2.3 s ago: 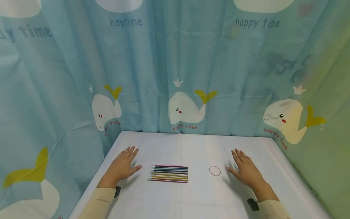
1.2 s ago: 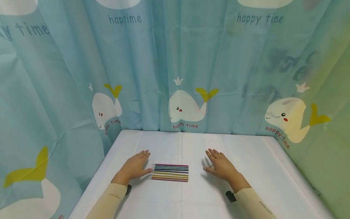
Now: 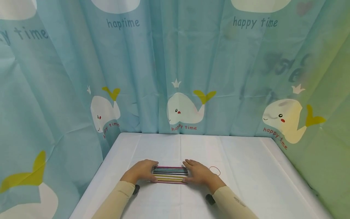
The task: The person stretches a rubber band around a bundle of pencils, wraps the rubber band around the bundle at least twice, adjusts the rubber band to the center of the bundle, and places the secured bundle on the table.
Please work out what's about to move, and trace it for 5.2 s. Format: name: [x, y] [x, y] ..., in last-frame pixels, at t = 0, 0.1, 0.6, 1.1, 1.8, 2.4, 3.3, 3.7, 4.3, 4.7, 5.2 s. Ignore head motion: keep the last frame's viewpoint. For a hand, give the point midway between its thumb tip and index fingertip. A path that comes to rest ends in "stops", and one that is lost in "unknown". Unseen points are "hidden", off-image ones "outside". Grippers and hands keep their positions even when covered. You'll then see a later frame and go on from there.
bundle of colored pencils: [170, 175] [170, 175] [169, 174] [169, 176] [169, 177] [169, 177] [168, 179] [168, 180] [169, 178] [171, 170] [173, 163]
left hand: [157, 173] [158, 174] [160, 174] [160, 177] [160, 178] [160, 179] [159, 182] [160, 183] [163, 178] [166, 172] [166, 161]
right hand: [183, 172] [181, 173] [178, 173] [177, 174] [176, 177] [176, 179] [177, 183] [177, 185] [178, 182] [179, 173] [183, 167]

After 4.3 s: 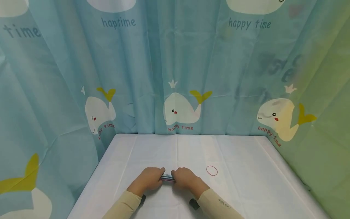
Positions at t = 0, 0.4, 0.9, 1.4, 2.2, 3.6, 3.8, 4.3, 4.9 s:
bundle of colored pencils: [167, 178] [169, 171] [171, 164] [172, 160] [165, 158] [168, 157] [167, 157] [169, 158] [172, 159]
red rubber band: [212, 170] [212, 170] [212, 170] [212, 170] [211, 169] [206, 165] [204, 167] [199, 165] [188, 164]
left hand: [161, 179] [164, 173] [164, 161] [162, 159] [157, 157] [159, 151] [159, 151] [161, 153] [161, 154]
right hand: [176, 182] [177, 173] [181, 167] [189, 161] [216, 174] [205, 161] [203, 161] [196, 157] [184, 157]

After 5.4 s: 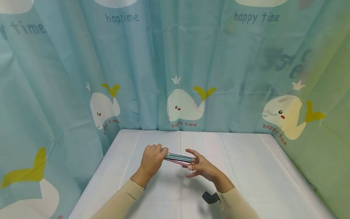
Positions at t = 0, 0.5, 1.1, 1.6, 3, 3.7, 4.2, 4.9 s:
bundle of colored pencils: [174, 158] [176, 156] [177, 154] [176, 149] [177, 148] [176, 150] [180, 150] [177, 150]
red rubber band: [192, 165] [181, 163] [178, 161] [175, 163] [195, 143] [174, 154] [176, 153] [169, 164]
left hand: [162, 151] [167, 152] [166, 152] [165, 146] [167, 147] [168, 150] [171, 148] [168, 149]
right hand: [186, 158] [178, 157] [176, 168] [176, 164] [191, 149] [173, 167] [178, 161] [166, 177]

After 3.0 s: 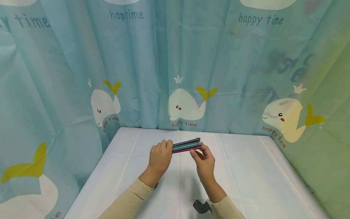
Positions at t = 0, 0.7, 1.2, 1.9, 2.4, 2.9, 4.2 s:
red rubber band: [197, 143] [176, 153] [177, 153] [171, 163] [181, 164] [188, 151] [183, 161]
right hand: [193, 149] [174, 167] [179, 160] [167, 176] [175, 171] [197, 153] [176, 172]

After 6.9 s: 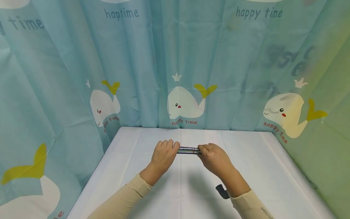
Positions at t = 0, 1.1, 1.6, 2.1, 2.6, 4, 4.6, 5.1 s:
bundle of colored pencils: [186, 150] [185, 152] [189, 153] [187, 154] [187, 156] [183, 156] stops
red rubber band: [194, 150] [190, 152] [191, 154] [192, 155] hidden [184, 156] stops
left hand: [173, 147] [171, 149] [181, 150] [176, 152] [178, 152] [175, 152] [176, 155] [177, 155]
right hand: [198, 151] [199, 154] [193, 155] [196, 157] [192, 159] [186, 157] [182, 159] [188, 158]

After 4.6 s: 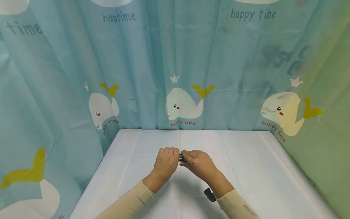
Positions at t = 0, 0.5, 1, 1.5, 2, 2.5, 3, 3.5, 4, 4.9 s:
bundle of colored pencils: [182, 158] [181, 156] [184, 158] [185, 166] [186, 168] [185, 167] [187, 164] stops
red rubber band: [183, 156] [182, 156] [184, 158] [186, 166] [187, 168] [186, 167] [186, 164] stops
left hand: [175, 155] [176, 155] [177, 160] [178, 165] [177, 171] [178, 167] [170, 153] [168, 149] [173, 149] [168, 149]
right hand: [181, 159] [187, 158] [190, 160] [193, 167] [194, 169] [194, 169] [202, 154] [208, 151] [200, 152] [202, 152]

